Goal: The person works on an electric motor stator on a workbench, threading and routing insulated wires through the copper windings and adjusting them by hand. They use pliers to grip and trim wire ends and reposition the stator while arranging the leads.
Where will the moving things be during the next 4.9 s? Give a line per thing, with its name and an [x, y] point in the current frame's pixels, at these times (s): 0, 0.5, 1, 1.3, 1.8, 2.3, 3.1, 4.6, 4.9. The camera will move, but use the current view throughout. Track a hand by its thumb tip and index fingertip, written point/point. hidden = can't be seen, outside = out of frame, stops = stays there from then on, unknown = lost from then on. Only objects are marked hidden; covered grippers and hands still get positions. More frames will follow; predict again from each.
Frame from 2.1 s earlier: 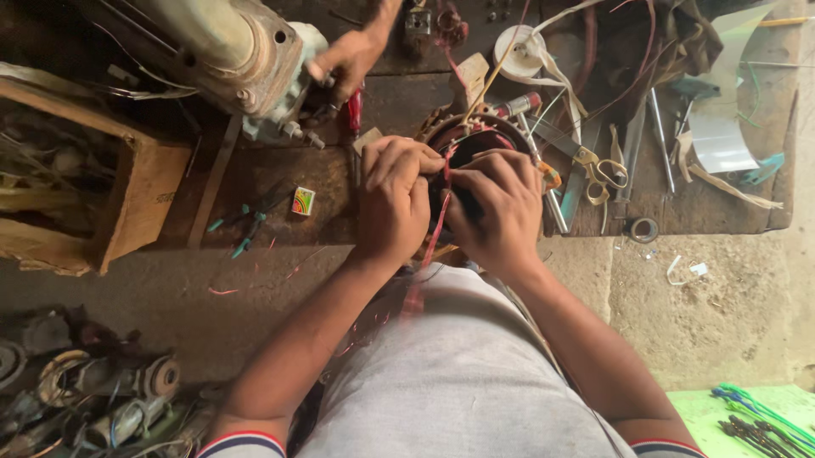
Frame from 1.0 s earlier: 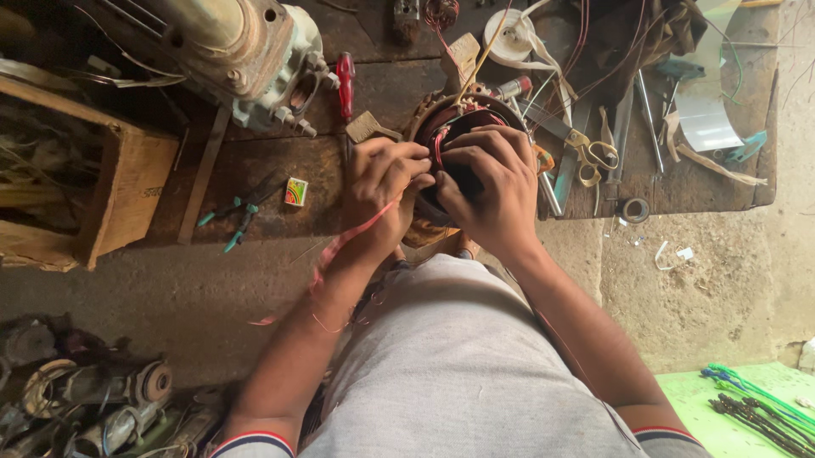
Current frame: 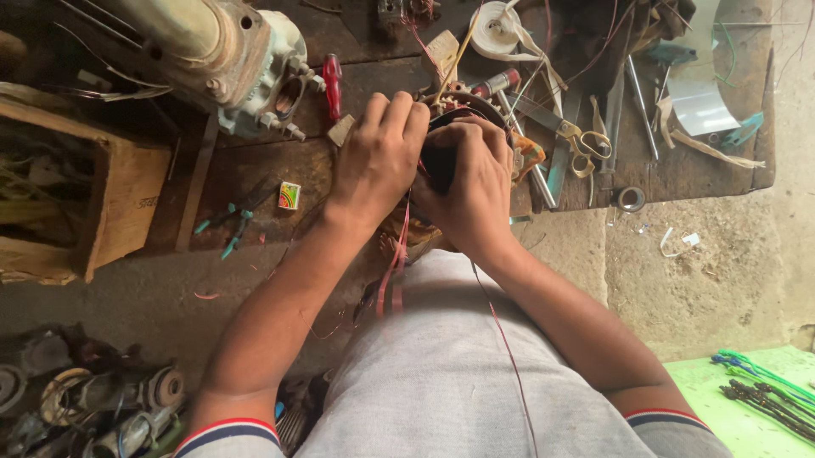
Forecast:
reddish copper lead wire strands: [399, 248] [387, 270] [414, 263] [414, 247] hidden hidden hidden hidden [310, 256]
thin dark copper lead wire: hidden hidden hidden hidden [501, 139] [498, 140] [521, 113] [497, 150] [492, 151]
left hand: [410, 128]/[414, 121] [400, 157]/[407, 138] [405, 172]/[409, 160] [413, 195]/[409, 166] [461, 169]/[448, 158] [495, 143]/[498, 126] [498, 154]/[488, 140] [501, 165]/[488, 146] [490, 151]/[478, 146]
right hand: [421, 177]/[438, 136] [418, 175]/[433, 139] [420, 185]/[427, 157] [461, 198]/[457, 172] [509, 132]/[509, 129] [511, 149]/[509, 139] [553, 99]/[556, 92] [544, 185]/[539, 167] [516, 175]/[508, 148]

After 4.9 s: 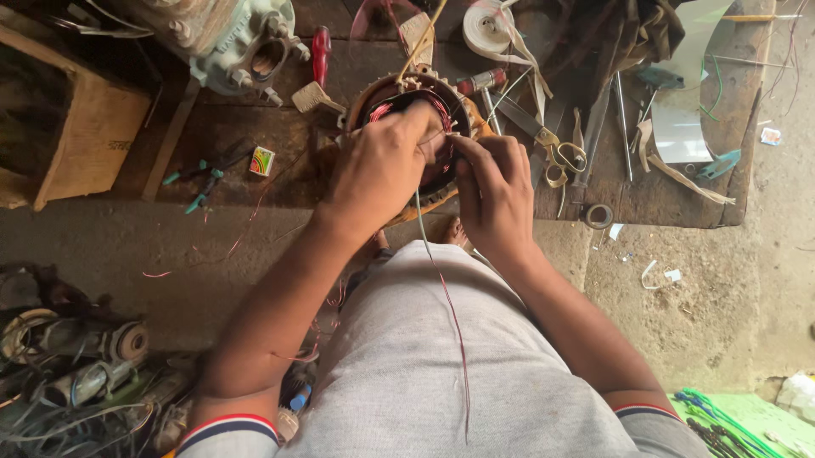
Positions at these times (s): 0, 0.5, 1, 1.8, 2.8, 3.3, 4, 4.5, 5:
thin dark copper lead wire: [443, 135] [443, 119] [442, 104] [438, 119] hidden hidden hidden hidden hidden
left hand: [443, 135]/[432, 129] [438, 122]/[429, 102] [434, 112]/[424, 93] [426, 165]/[433, 151] [376, 150]/[373, 146] outside [389, 201]/[388, 184] [396, 169]/[392, 170] [265, 235]/[264, 235]
right hand: [462, 161]/[456, 133] [458, 168]/[455, 123] [454, 149]/[451, 106] [437, 95]/[439, 95] [544, 176]/[531, 175] [449, 262]/[450, 244] [479, 185]/[482, 175] [452, 198]/[454, 185] [600, 193]/[589, 177]

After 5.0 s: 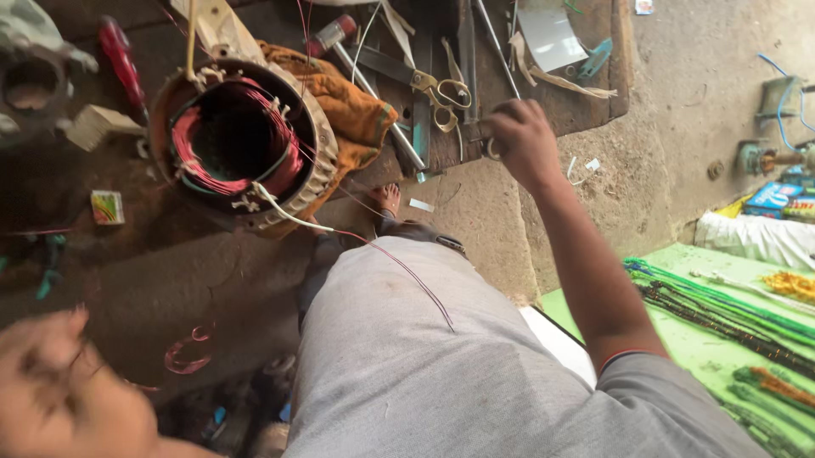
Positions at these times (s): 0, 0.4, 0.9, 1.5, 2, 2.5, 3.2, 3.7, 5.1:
thin white insulating sleeve: hidden hidden [386, 255] [268, 197] [298, 236] [300, 276] [307, 319] [317, 301] [327, 280]
reddish copper lead wire strands: outside outside outside outside [107, 320] hidden hidden [154, 312] [138, 314]
left hand: [86, 332]/[94, 327] [223, 356]/[220, 348] [301, 273]/[287, 271] [59, 251]/[23, 208] [160, 285]/[174, 260] [212, 287]/[201, 277] [217, 279]/[224, 266] [203, 293]/[178, 282] [184, 287]/[170, 276]
right hand: [488, 128]/[472, 115] [460, 147]/[441, 148] [352, 256]/[339, 248] [263, 217]/[253, 201] [280, 264]/[290, 244] [265, 276]/[259, 264] [246, 302]/[248, 287] [265, 289]/[288, 276] [267, 261]/[275, 247]

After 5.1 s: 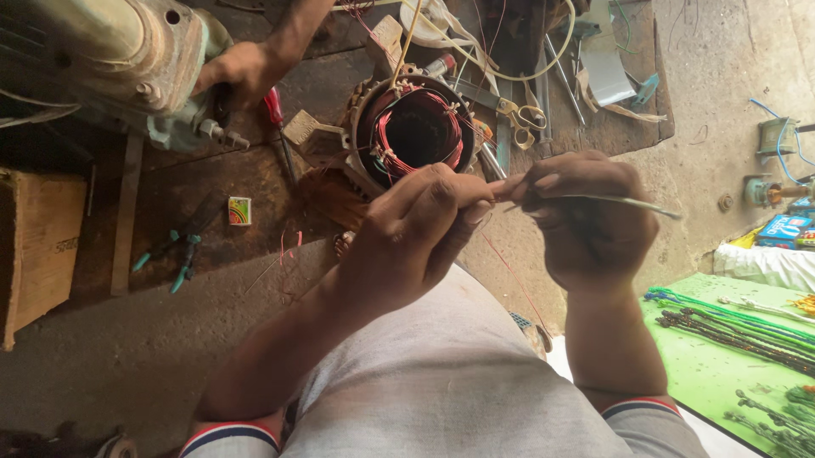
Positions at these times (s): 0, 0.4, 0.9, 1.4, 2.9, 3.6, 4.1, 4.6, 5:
thin white insulating sleeve: [599, 198] [613, 201] [614, 203] [586, 217] [554, 182] [475, 167] [407, 220] [395, 189] [334, 149]
reddish copper lead wire strands: [502, 207] [509, 208] [514, 210] [508, 212] [466, 184] [443, 248] [422, 305] [414, 230] hidden
left hand: [488, 207]/[486, 196] [493, 218]/[489, 208] [496, 216]/[492, 209] [492, 213]/[486, 205] [457, 189]/[444, 182] [432, 170]/[428, 165] [446, 257]/[439, 248] [411, 193]/[404, 196] [344, 152]/[334, 158]
right hand: [534, 194]/[549, 180] [541, 198]/[566, 183] [540, 194]/[555, 183] [536, 211]/[561, 199] [497, 182]/[505, 178] [438, 171]/[447, 167] [452, 296]/[449, 289] [419, 339]/[427, 292] [563, 210]/[575, 197]

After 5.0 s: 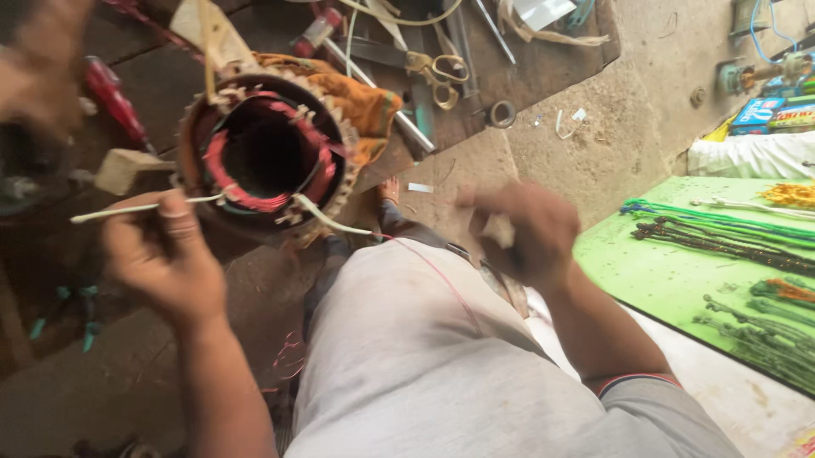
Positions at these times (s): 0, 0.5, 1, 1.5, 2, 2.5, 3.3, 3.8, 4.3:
thin cream insulating sleeve: hidden hidden hidden hidden [493, 46] [673, 67] [697, 131] [628, 127] [428, 123]
thin dark copper lead wire: hidden [322, 56] [322, 56] [389, 74] [456, 91] [522, 108] [536, 123] [512, 146] hidden
translucent white plastic sheet: [541, 11] [541, 11] outside outside outside stops
left hand: [175, 200]/[171, 204] [202, 300]/[219, 309] [310, 289]/[308, 295] [388, 247]/[374, 254] [348, 239]/[335, 232] [485, 144]/[510, 117] [517, 156]/[546, 127] [548, 164]/[537, 122] [440, 170]/[400, 93]
right hand: [456, 220]/[466, 205] [510, 9]/[516, 4] [498, 9]/outside [495, 14]/outside [487, 77]/[482, 59] [607, 82]/[600, 68] [605, 122]/[626, 107] [555, 146]/[563, 125] [393, 137]/[401, 116]

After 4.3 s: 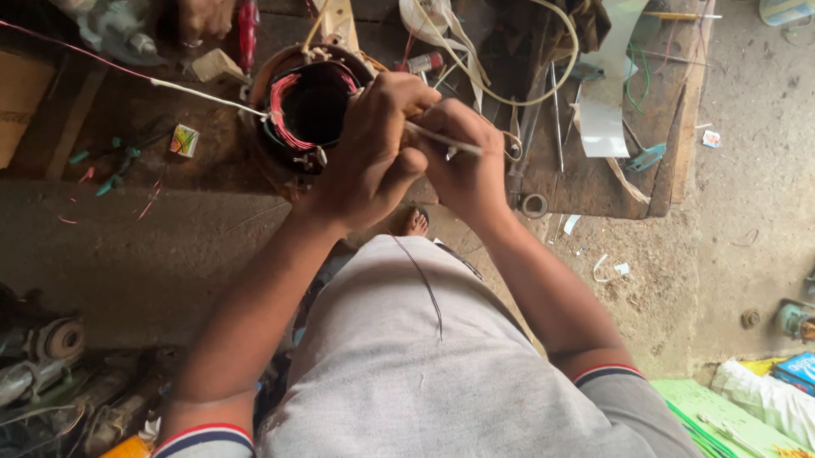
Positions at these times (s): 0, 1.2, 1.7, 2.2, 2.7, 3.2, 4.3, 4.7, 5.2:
brass-handled scissors: hidden [482, 128] [466, 165] [455, 86] [544, 183] [510, 163] [517, 158] [521, 136] [510, 115]
thin cream insulating sleeve: [439, 137] [366, 112] stops
long looped pale yellow tubing: [574, 48] [574, 48] [574, 48] [574, 48] [611, 89] [613, 94] [609, 119] [588, 99] [588, 99]
short pale yellow tubing piece: hidden hidden hidden hidden hidden hidden hidden [494, 80] [376, 218]
left hand: [421, 163]/[428, 100] [292, 175]/[278, 167] [257, 251]/[242, 244] [471, 257]/[474, 237] [474, 88]/[470, 77] [499, 111]/[486, 96] [503, 84]/[488, 84] [484, 85]/[475, 92] [358, 233]/[363, 232]
right hand: [412, 141]/[426, 126] [488, 150]/[496, 133] [459, 168]/[448, 161] [448, 78]/[436, 103] [534, 219]/[528, 211] [508, 209]/[496, 212] [531, 202]/[494, 207] [513, 158]/[499, 178] [490, 128]/[502, 95]

